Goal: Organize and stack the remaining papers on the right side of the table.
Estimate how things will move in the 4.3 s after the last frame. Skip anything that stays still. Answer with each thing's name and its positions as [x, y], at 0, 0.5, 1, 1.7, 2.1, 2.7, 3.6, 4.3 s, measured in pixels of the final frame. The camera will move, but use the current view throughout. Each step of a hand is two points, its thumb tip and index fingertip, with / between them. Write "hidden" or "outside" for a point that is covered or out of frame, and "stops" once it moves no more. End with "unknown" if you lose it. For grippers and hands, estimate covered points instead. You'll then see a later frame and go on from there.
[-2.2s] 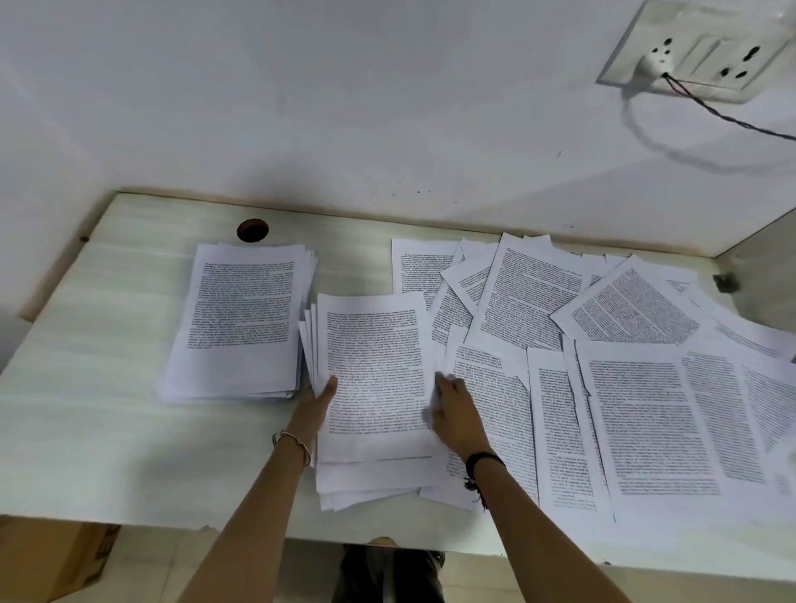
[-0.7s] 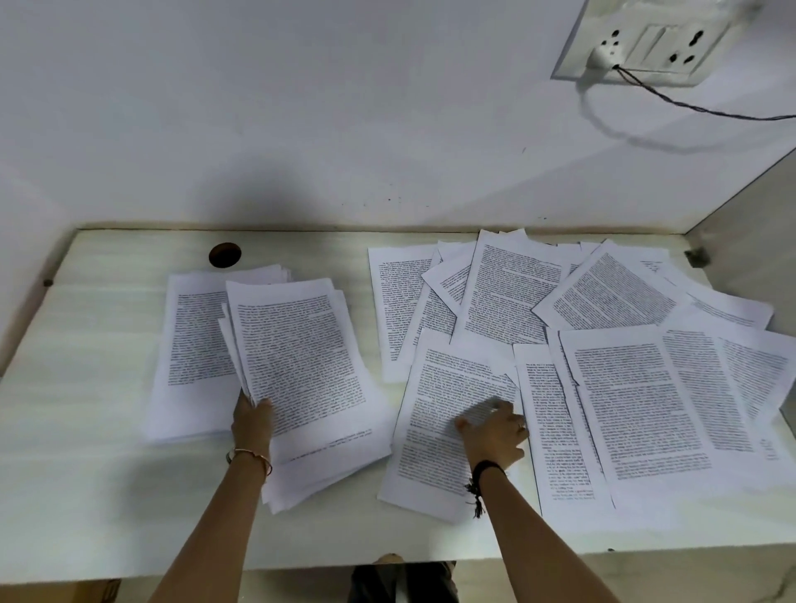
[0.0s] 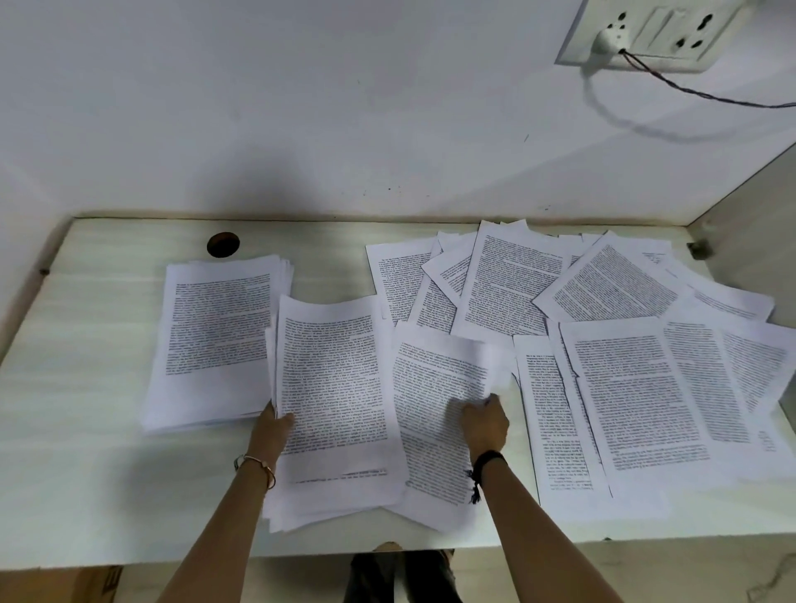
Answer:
bundle of printed pages: [336, 404] [334, 409] [340, 399] [344, 415] [350, 401] [344, 350] [420, 392] [378, 392]
single printed sheet: [438, 423] [448, 327] [400, 274] [368, 364] [347, 382] hidden hidden hidden
left hand: [292, 418]/[287, 403] [289, 430]/[286, 413] [294, 418]/[292, 405] [291, 396]/[293, 392] [307, 391]/[303, 386] [346, 395]/[337, 373] [345, 389]/[345, 395] [341, 420]/[329, 416]
right hand: [466, 410]/[469, 406] [456, 319]/[447, 304] [413, 310]/[394, 316] [428, 384]/[437, 354] [416, 415]/[412, 385] [404, 377]/[420, 359] [486, 398]/[497, 389] [458, 398]/[461, 396]

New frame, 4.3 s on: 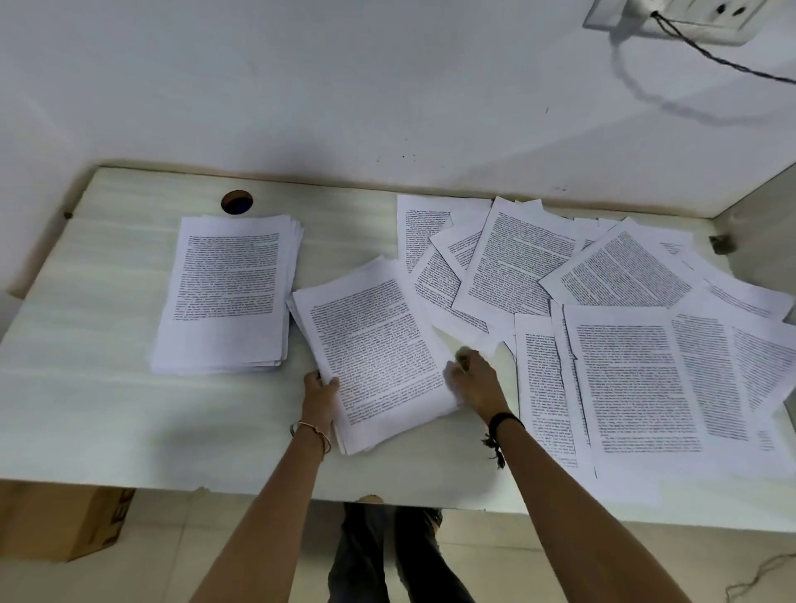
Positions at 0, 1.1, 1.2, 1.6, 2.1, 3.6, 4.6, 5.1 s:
bundle of printed pages: [374, 354] [376, 370] [378, 364] [338, 320] [230, 287] hidden hidden hidden
bundle of printed pages: [510, 264] [510, 264] [510, 264] [510, 264] [510, 264] [510, 264] [537, 254] [491, 265]
left hand: [336, 378]/[325, 374] [325, 334]/[315, 319] [328, 331]/[315, 312] [285, 303]/[283, 290] [178, 308]/[171, 290] [423, 287]/[424, 282] [511, 264]/[507, 263] [466, 275]/[452, 269]
right hand: [452, 367]/[455, 366] [420, 328]/[431, 308] [411, 328]/[430, 297] [384, 328]/[386, 315] [283, 297]/[285, 286] [507, 315]/[519, 299] [580, 263]/[586, 263] [557, 272]/[572, 276]

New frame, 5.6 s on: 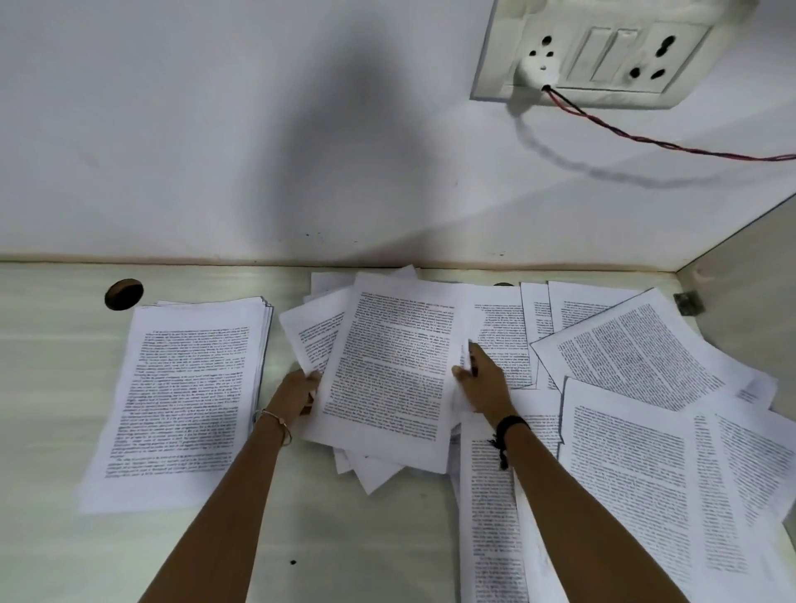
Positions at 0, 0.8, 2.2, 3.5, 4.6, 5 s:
bundle of printed pages: [388, 370] [398, 364] [388, 392] [348, 393] [370, 397] [377, 384]
left hand: [317, 373]/[321, 373] [331, 335]/[314, 339] [291, 401]/[302, 407] [313, 441]/[301, 433] [308, 357]/[286, 344] [325, 362]/[299, 326]
right hand: [456, 371]/[464, 350] [446, 370]/[475, 353] [471, 418]/[479, 393] [420, 415]/[434, 436] [415, 343]/[420, 308] [410, 327]/[402, 290]

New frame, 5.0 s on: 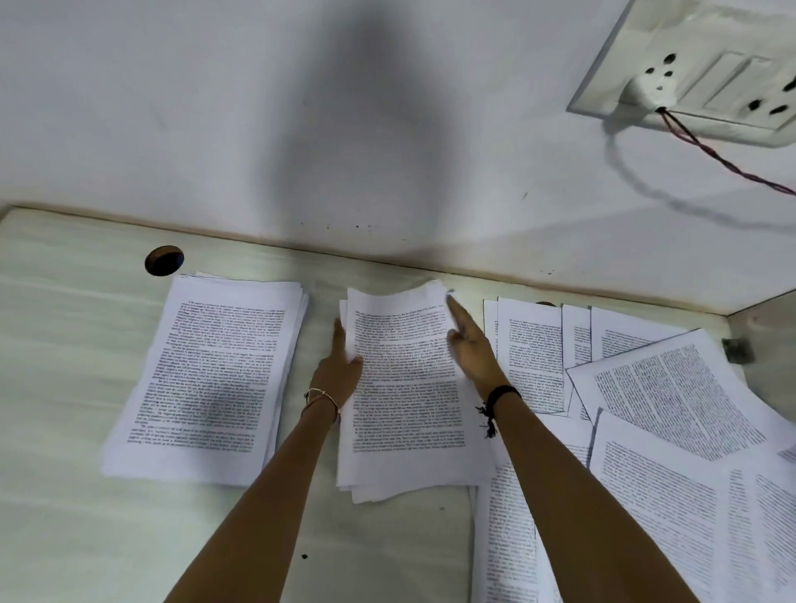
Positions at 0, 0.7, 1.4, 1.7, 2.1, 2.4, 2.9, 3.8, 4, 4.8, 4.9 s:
thick stack of printed papers: [209, 377] [209, 377] [209, 377] [209, 377] [209, 377] [209, 377] [209, 377] [223, 382] [259, 377] [307, 365] [307, 365]
bundle of printed pages: [408, 388] [396, 364] [427, 383] [450, 422] [455, 415] [414, 392] [381, 374] [218, 371] hidden hidden hidden
left hand: [358, 359]/[336, 317] [339, 399]/[339, 390] [433, 458]/[434, 440] [361, 394]/[346, 403] [373, 408]/[360, 399] [381, 430]/[378, 407] [325, 410]/[320, 376] [141, 424]/[144, 389] [191, 413]/[185, 389] [365, 446]/[372, 428] [420, 481]/[421, 467]
right hand: [449, 335]/[446, 296] [467, 382]/[468, 374] [463, 424]/[483, 419] [522, 435]/[528, 413] [533, 427]/[548, 411] [448, 460]/[441, 447] [440, 416]/[440, 392] [271, 428]/[274, 421] [302, 433]/[311, 428] [468, 465]/[466, 451] [523, 487]/[523, 466]

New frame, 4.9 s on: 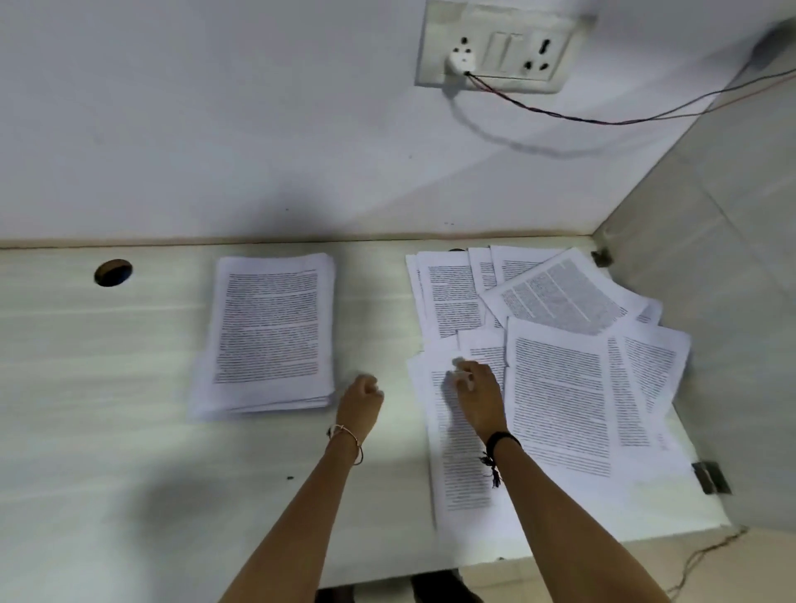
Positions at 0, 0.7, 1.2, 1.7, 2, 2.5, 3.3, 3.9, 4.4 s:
bundle of printed pages: [556, 408] [532, 420] [485, 432] [461, 430] [449, 424] [379, 437] [395, 439] [449, 409] [483, 403]
single printed sheet: [558, 295] [558, 295] [487, 300] [465, 301] [463, 300] [375, 306] [379, 307] [392, 305] [406, 318]
left hand: [378, 392]/[378, 385] [489, 406]/[461, 401] [486, 414]/[474, 400] [458, 415]/[453, 401] [432, 405]/[419, 394] [353, 432]/[351, 424] [364, 428]/[358, 424] [425, 417]/[411, 402] [393, 379]/[392, 372]
right hand: [459, 379]/[458, 366] [554, 410]/[578, 375] [518, 408]/[524, 373] [514, 385]/[508, 359] [513, 373]/[505, 365] [476, 387]/[473, 385] [448, 403]/[445, 418] [565, 374]/[530, 374] [563, 401]/[550, 398]

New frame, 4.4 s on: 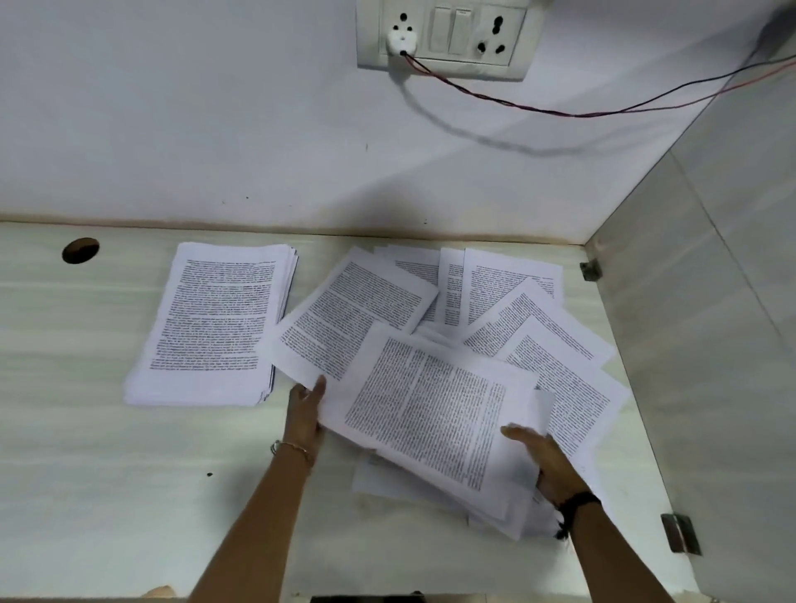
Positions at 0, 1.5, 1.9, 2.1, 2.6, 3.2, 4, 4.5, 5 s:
bundle of printed pages: [429, 416] [425, 383] [431, 412] [433, 416] [434, 419] [401, 406] [414, 401] [365, 383] [351, 403]
single printed sheet: [350, 318] [318, 388] [349, 425] [348, 421] [340, 428] [398, 387] hidden hidden hidden
left hand: [325, 381]/[329, 373] [295, 317]/[312, 327] [277, 356]/[278, 344] [313, 337]/[320, 318] [256, 373]/[261, 361] [317, 377]/[322, 348] [315, 358]/[300, 364] [286, 384]/[326, 384] [313, 420]/[299, 425]
right hand: [500, 425]/[496, 420] [448, 406]/[448, 396] [465, 431]/[472, 435] [468, 443]/[469, 439] [455, 429]/[457, 417] [475, 396]/[483, 386] [479, 411]/[481, 401] [394, 452]/[395, 420] [404, 416]/[417, 418]

